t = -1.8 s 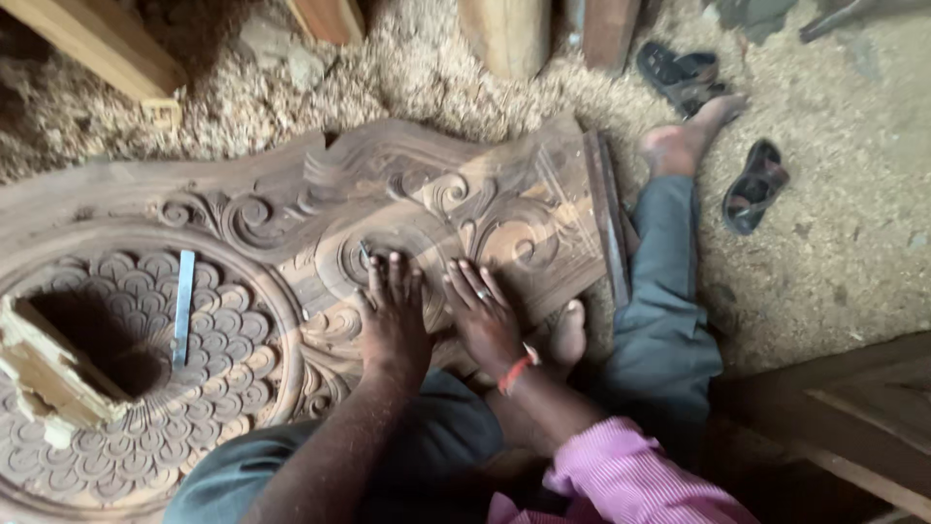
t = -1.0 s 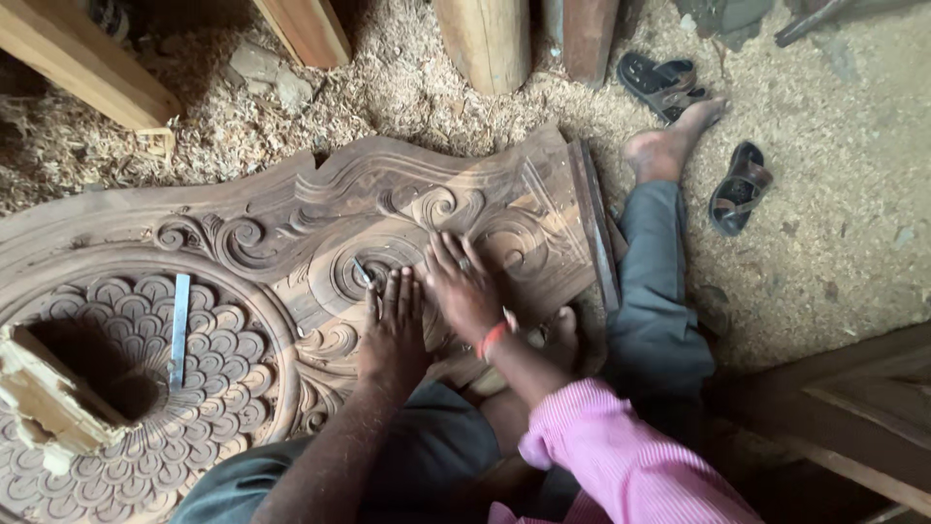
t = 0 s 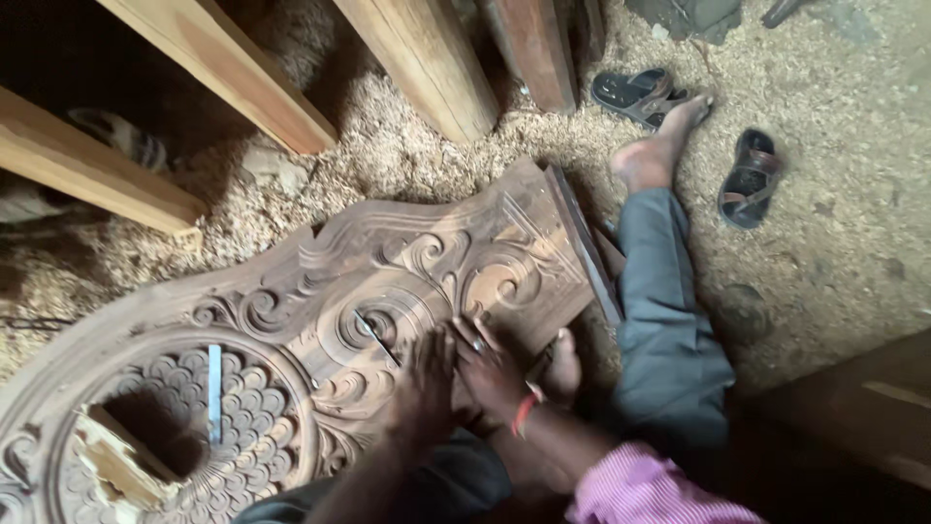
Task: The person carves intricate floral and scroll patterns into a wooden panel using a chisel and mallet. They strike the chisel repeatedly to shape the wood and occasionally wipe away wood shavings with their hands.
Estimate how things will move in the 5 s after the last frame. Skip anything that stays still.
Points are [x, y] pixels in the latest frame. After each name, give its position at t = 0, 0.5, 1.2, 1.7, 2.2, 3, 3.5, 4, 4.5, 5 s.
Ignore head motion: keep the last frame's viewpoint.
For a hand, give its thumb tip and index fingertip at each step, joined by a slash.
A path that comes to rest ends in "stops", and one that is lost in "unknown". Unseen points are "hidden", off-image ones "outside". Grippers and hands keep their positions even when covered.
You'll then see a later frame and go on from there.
left hand: [468, 404]/[444, 330] [466, 409]/[453, 339] [434, 377]/[432, 312] [429, 372]/[435, 313] [423, 377]/[428, 330] [428, 374]/[441, 339] [423, 365]/[432, 335] [432, 350]/[434, 311] [406, 343]/[410, 293] [397, 345]/[407, 295]
right hand: [454, 358]/[445, 336] [466, 364]/[457, 344] [446, 340]/[436, 323] [449, 343]/[440, 330] [447, 357]/[438, 340] [454, 370]/[449, 354] [452, 364]/[443, 348] [451, 342]/[447, 326] [431, 318]/[415, 305] [429, 318]/[417, 308]

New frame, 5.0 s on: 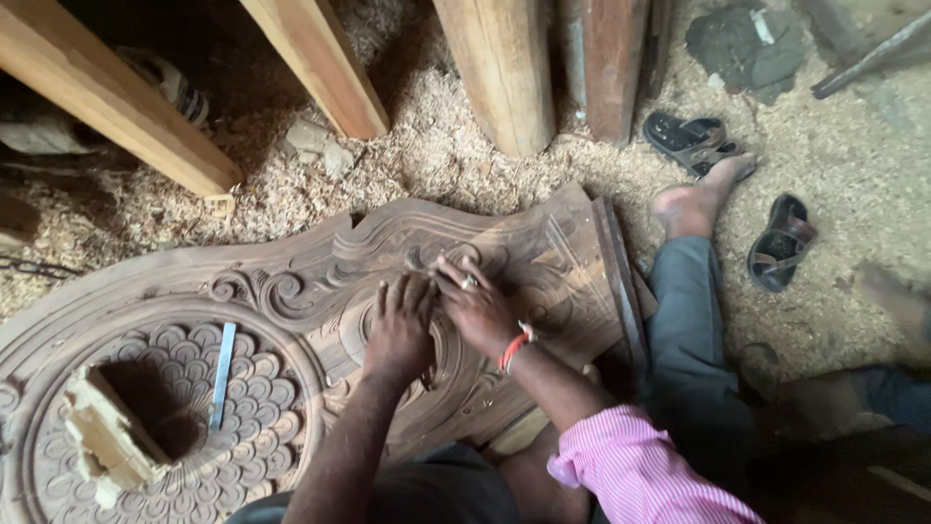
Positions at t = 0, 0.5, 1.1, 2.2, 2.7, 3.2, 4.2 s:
thin dark metal chisel: [389, 331] [389, 331] [389, 331] [389, 331] [389, 331] [389, 331] [349, 391]
left hand: [417, 330]/[433, 281] [440, 336]/[437, 291] [462, 331]/[444, 282] [466, 326]/[447, 271] [476, 337]/[443, 280] [505, 377]/[462, 315] [380, 405]/[362, 412]
right hand: [452, 308]/[440, 296] [452, 293]/[438, 268] [457, 291]/[439, 272] [459, 277]/[447, 256] [449, 290]/[439, 271] [469, 319]/[455, 302] [512, 400]/[500, 380]

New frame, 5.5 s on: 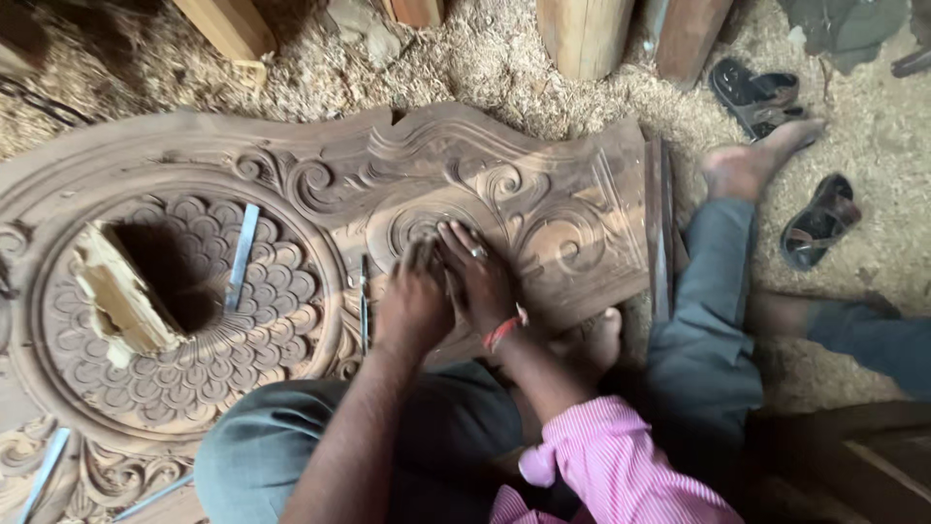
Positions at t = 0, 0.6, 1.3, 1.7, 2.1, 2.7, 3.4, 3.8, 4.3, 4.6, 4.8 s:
left hand: [440, 296]/[438, 262] [438, 301]/[437, 260] [449, 317]/[442, 272] [428, 328]/[390, 280] [420, 310]/[371, 267] [419, 297]/[383, 253] [431, 290]/[380, 253] [425, 295]/[384, 262] [431, 308]/[396, 273] [424, 315]/[399, 271] [425, 318]/[411, 275]
right hand: [451, 279]/[440, 249] [446, 259]/[425, 241] [454, 271]/[436, 252] [406, 298]/[382, 270] [402, 288]/[368, 259] [412, 277]/[388, 246] [449, 241]/[443, 214] [453, 221]/[443, 199] [505, 318]/[496, 293] [504, 307]/[495, 285] [502, 326]/[498, 300]

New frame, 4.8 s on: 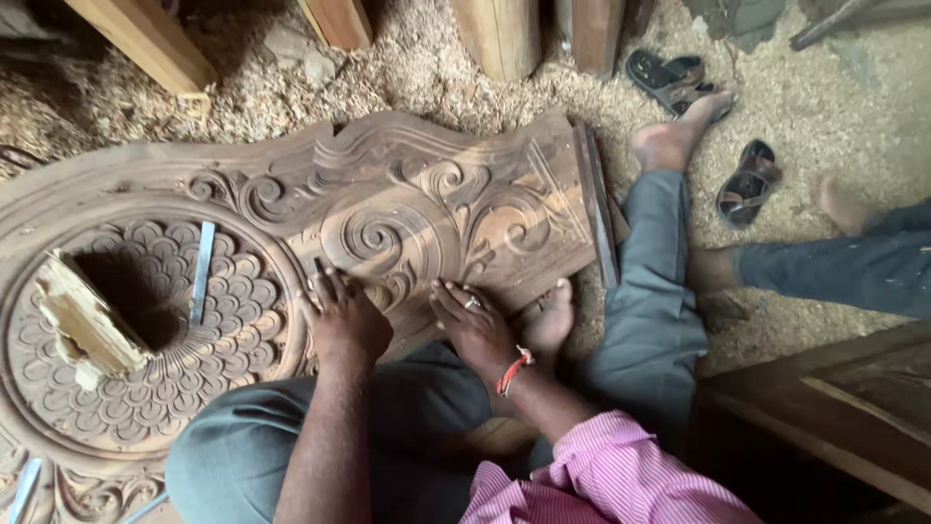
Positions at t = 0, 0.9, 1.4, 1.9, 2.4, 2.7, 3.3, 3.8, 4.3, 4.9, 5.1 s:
small piece of sandpaper: hidden [433, 230] [436, 269] [426, 274] [416, 276] [408, 236] hidden hidden hidden hidden hidden
left hand: [362, 306]/[344, 267] [330, 249]/[296, 231] [317, 232]/[282, 210] [318, 235]/[289, 210] [326, 245]/[300, 221] [325, 246]/[299, 224] [342, 256]/[323, 248] [347, 251]/[331, 238] [344, 249]/[324, 247] [364, 252]/[344, 245] [368, 255]/[348, 246]
right hand: [440, 304]/[432, 279] [435, 259]/[420, 238] [429, 299]/[424, 274] [420, 288]/[415, 264] [424, 290]/[414, 271] [426, 259]/[407, 244] [431, 265]/[407, 246] [430, 331]/[417, 324] [424, 331]/[403, 321] [471, 283]/[448, 265] [485, 222]/[481, 203]

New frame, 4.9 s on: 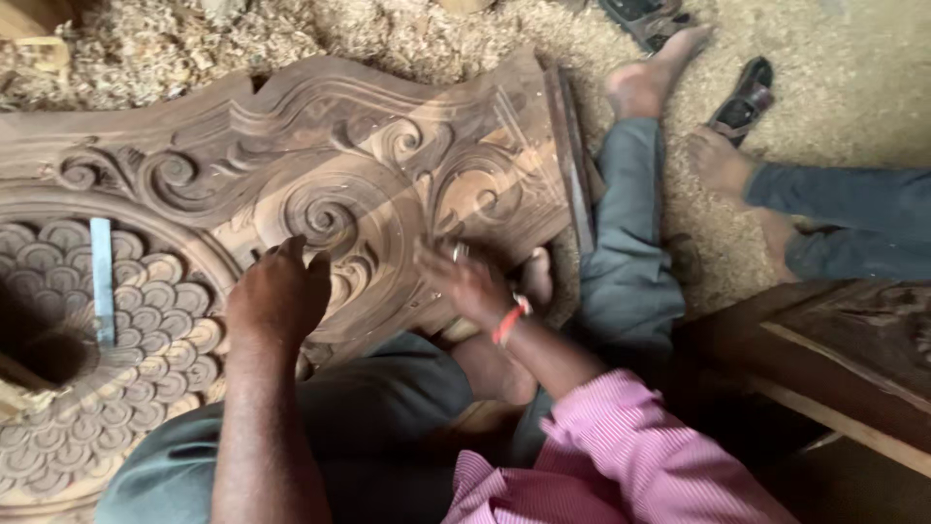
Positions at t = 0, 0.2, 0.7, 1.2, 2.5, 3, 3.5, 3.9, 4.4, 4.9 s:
small piece of sandpaper: hidden hidden [439, 215] [448, 187] [486, 165] [458, 207] [466, 212] hidden hidden hidden
left hand: [324, 256]/[301, 247] [329, 259]/[305, 247] [345, 258]/[325, 243] [352, 262]/[340, 243] [361, 269]/[349, 263] [369, 278]/[354, 265] [377, 278]/[362, 265] [387, 282]/[378, 266] [390, 291]/[381, 271] [397, 282]/[395, 256]
right hand: [447, 276]/[420, 259] [459, 208]/[454, 187] [440, 218]/[433, 204] [453, 221]/[438, 210] [486, 186]/[481, 172] [452, 227]/[451, 202] [476, 247]/[459, 226] [499, 235]/[497, 217] [493, 238]/[486, 225] [446, 188]/[445, 174]

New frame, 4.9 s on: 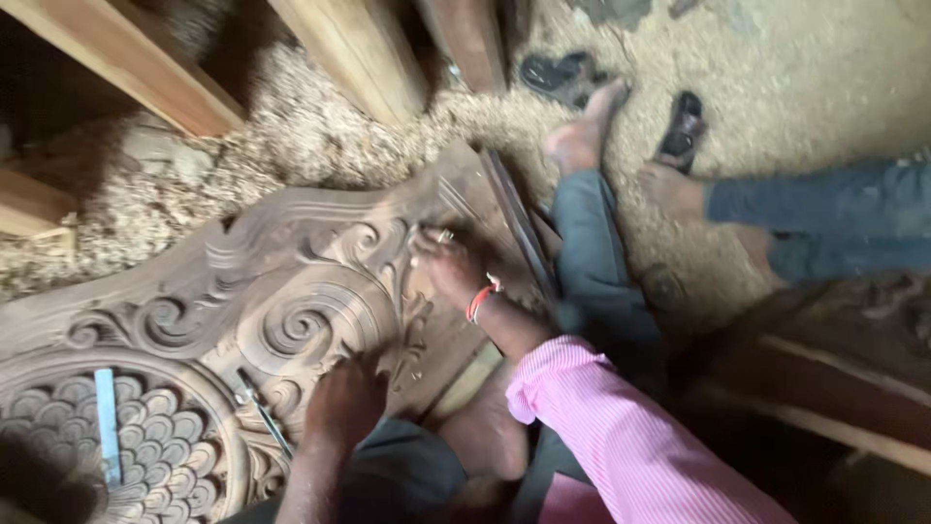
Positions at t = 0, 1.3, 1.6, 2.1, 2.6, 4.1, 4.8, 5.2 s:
small piece of sandpaper: hidden [379, 337] [423, 348] [304, 342] [186, 294] [174, 292] [284, 285] [289, 278]
left hand: [386, 367]/[382, 342] [339, 439]/[294, 403] [292, 451]/[264, 443] [302, 400]/[289, 412] [310, 400]/[294, 381] [308, 408]/[310, 380] [310, 416]/[314, 386] [309, 411]/[307, 382]
right hand: [426, 262]/[423, 249] [408, 331]/[389, 326] [433, 348]/[421, 335] [309, 347]/[301, 335] [226, 317]/[188, 288] [218, 303]/[190, 297] [308, 299]/[296, 291] [308, 290]/[280, 273]

